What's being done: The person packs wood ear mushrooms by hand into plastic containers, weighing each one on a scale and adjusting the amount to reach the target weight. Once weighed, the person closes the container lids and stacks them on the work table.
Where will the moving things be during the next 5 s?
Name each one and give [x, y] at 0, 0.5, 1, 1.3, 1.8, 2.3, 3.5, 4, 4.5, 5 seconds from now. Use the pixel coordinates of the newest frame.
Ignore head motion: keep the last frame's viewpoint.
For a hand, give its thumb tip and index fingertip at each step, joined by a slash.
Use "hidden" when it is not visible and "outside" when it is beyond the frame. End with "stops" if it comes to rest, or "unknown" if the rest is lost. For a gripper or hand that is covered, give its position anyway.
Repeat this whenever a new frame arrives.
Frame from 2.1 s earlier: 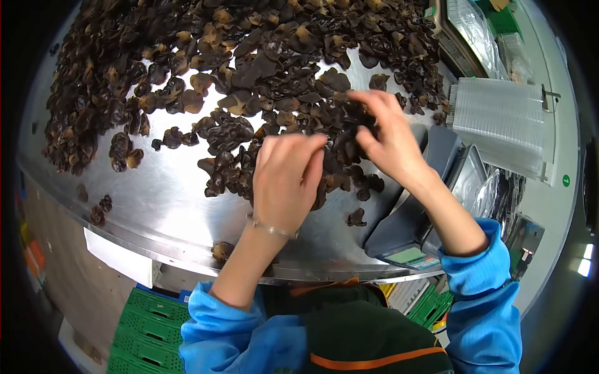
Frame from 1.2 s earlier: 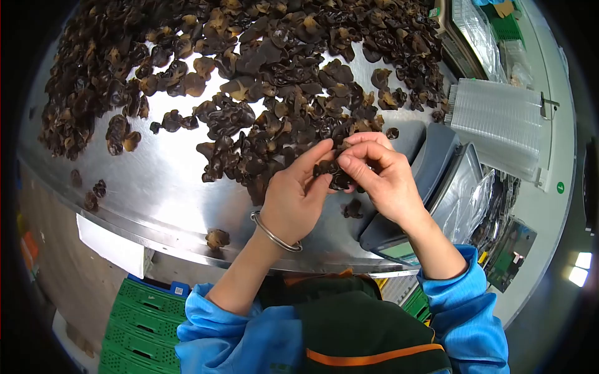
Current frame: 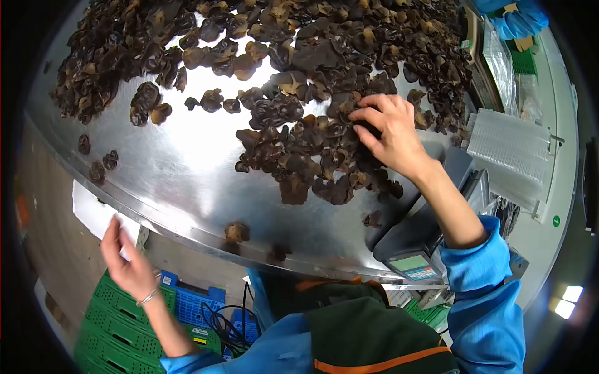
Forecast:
handful of wood ear mushrooms: hidden hidden [349, 148] [357, 149] [479, 200] [465, 256] [450, 236] stops
small black mushroom piece: hidden hidden hidden hidden hidden [497, 236] [474, 202] [478, 257] [453, 274] hidden
left hand: [123, 230]/[115, 217] [308, 220]/[319, 207] [263, 243]/[237, 192] [338, 191]/[320, 124] [490, 249]/[523, 204] [468, 271]/[493, 254] [480, 214]/[493, 208] [477, 269]/[494, 256] [461, 284]/[463, 271] [123, 300]/[131, 286]
right hand: [362, 128]/[357, 118] [355, 121]/[359, 112] [423, 118]/[424, 108] [389, 109]/[380, 121] [530, 213]/[509, 202] [497, 267]/[480, 259] [473, 268]/[484, 259] [470, 265]/[480, 261] [482, 238]/[483, 232] [485, 235]/[486, 229]

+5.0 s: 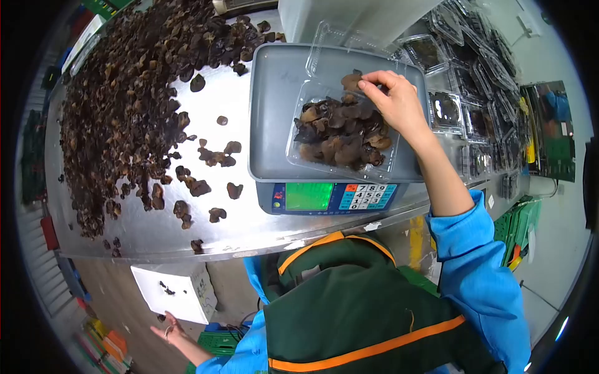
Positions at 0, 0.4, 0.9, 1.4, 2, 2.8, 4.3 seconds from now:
left hand: [151, 319]/[160, 313] [347, 160]/[355, 137] [344, 158]/[349, 140] [346, 157]/[352, 140] [212, 246]/[216, 235] [186, 209]/[182, 201] [206, 210]/[198, 199]
right hand: [366, 85]/[367, 79] [380, 156]/[379, 149] [368, 139]/[374, 129] [378, 145]/[386, 131] [317, 235]/[303, 226] [360, 218]/[352, 202] [393, 146]/[394, 143]

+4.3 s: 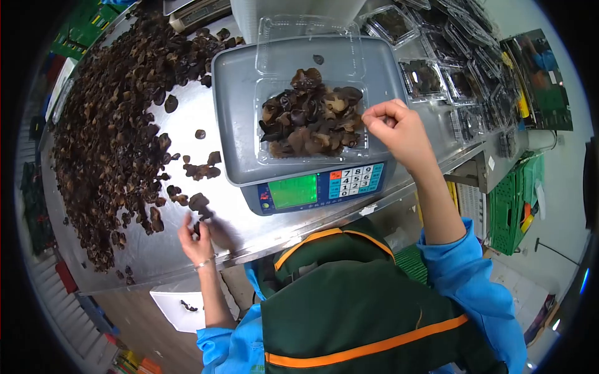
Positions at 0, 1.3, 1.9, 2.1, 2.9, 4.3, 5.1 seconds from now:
clear plastic clamshell container: [312, 101] [311, 93] [344, 118] [426, 121] hidden hidden hidden
clear plastic clamshell container: hidden hidden hidden hidden outside [159, 147] [159, 147]
handful of wood ear mushrooms: [311, 120] [311, 120] [364, 112] [446, 117] hidden hidden hidden
left hand: [202, 223]/[192, 215] [186, 140]/[184, 125] [308, 153]/[306, 154] [427, 162]/[424, 148] [401, 70]/[411, 53] [85, 200]/[91, 204] [94, 281]/[93, 284]
right hand: [365, 124]/[366, 121] [384, 21]/[372, 36] [416, 155]/[413, 138] [465, 134]/[445, 115] [442, 83]/[426, 49] [131, 176]/[127, 173] [147, 129]/[147, 123]

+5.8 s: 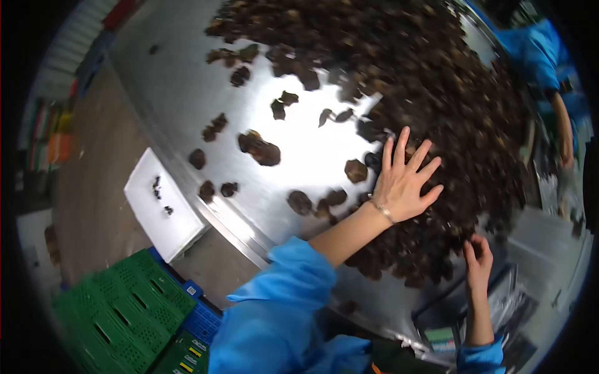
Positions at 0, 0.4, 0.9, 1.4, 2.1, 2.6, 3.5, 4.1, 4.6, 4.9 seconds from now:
left hand: [438, 188]/[437, 160] [431, 278]/[438, 269] [379, 254]/[373, 231] [363, 160]/[365, 147] [390, 201]/[392, 194] [208, 244]/[211, 246] [366, 201]/[363, 183] [356, 254]/[355, 249] [167, 228]/[171, 218] [439, 213]/[442, 207]
right hand: [466, 244]/[467, 240] [440, 308]/[449, 296] [405, 195]/[415, 166] [452, 266]/[447, 259] [443, 250]/[443, 242] [432, 289]/[432, 283] [393, 297]/[389, 290] [466, 260]/[469, 250] [448, 206]/[456, 195] [464, 215]/[467, 212]

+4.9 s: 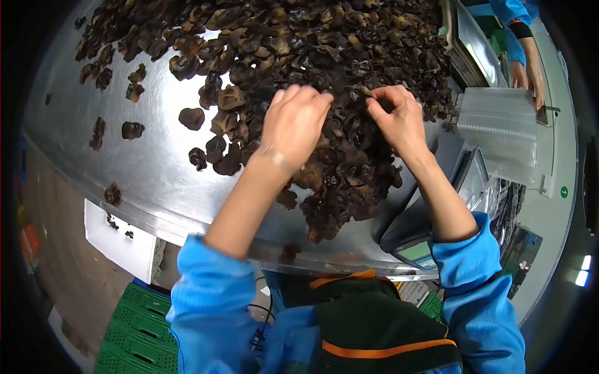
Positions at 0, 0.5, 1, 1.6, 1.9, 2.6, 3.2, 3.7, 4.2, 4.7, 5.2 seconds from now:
wood ear mushroom piece: hidden [326, 121] [104, 263] hidden hidden hidden hidden hidden hidden hidden hidden
small dark mushroom scrap: hidden hidden hidden hidden hidden hidden [176, 80] [181, 83] [174, 84] [80, 267] hidden
left hand: [326, 107]/[327, 99] [323, 126]/[329, 114] [99, 277]/[111, 256] [307, 203]/[309, 183] [304, 231]/[297, 213] [232, 161]/[229, 154] [179, 83]/[177, 78] [189, 104]/[195, 93] [198, 119]/[202, 108] [81, 270]/[84, 251] [170, 158]/[162, 126]
right hand: [371, 102]/[375, 98] [384, 159]/[390, 152] [325, 91]/[319, 82] [314, 202]/[321, 194] [400, 277]/[399, 283] [400, 272]/[394, 267] [366, 237]/[360, 231] [364, 255]/[359, 248] unknown

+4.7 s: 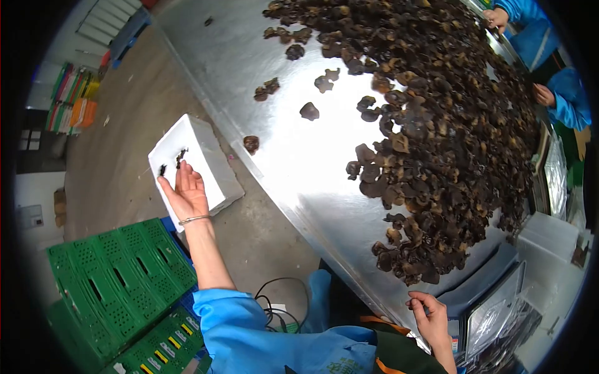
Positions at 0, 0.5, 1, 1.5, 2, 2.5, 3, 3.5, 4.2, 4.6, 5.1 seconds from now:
handful of wood ear mushrooms: hidden hidden hidden hidden [435, 223] [459, 215] [478, 297] [416, 318] [482, 309] [455, 293] [455, 293]
left hand: [164, 174]/[179, 163] [353, 156]/[358, 130] [383, 27]/[355, 17] [411, 238]/[426, 227] [384, 231]/[387, 186] [462, 247]/[463, 203] [495, 335]/[511, 279] [420, 368]/[421, 336] [500, 337]/[517, 327] [492, 321]/[501, 312] [419, 296]/[434, 286]
right hand: [414, 302]/[412, 296] [416, 297]/[415, 292] [437, 283]/[434, 277] [460, 228]/[467, 218] [490, 217]/[503, 208] [502, 214]/[484, 204] [534, 306]/[533, 303] [478, 325]/[467, 321] [509, 342]/[510, 333] [482, 346]/[494, 338] [507, 330]/[510, 325]

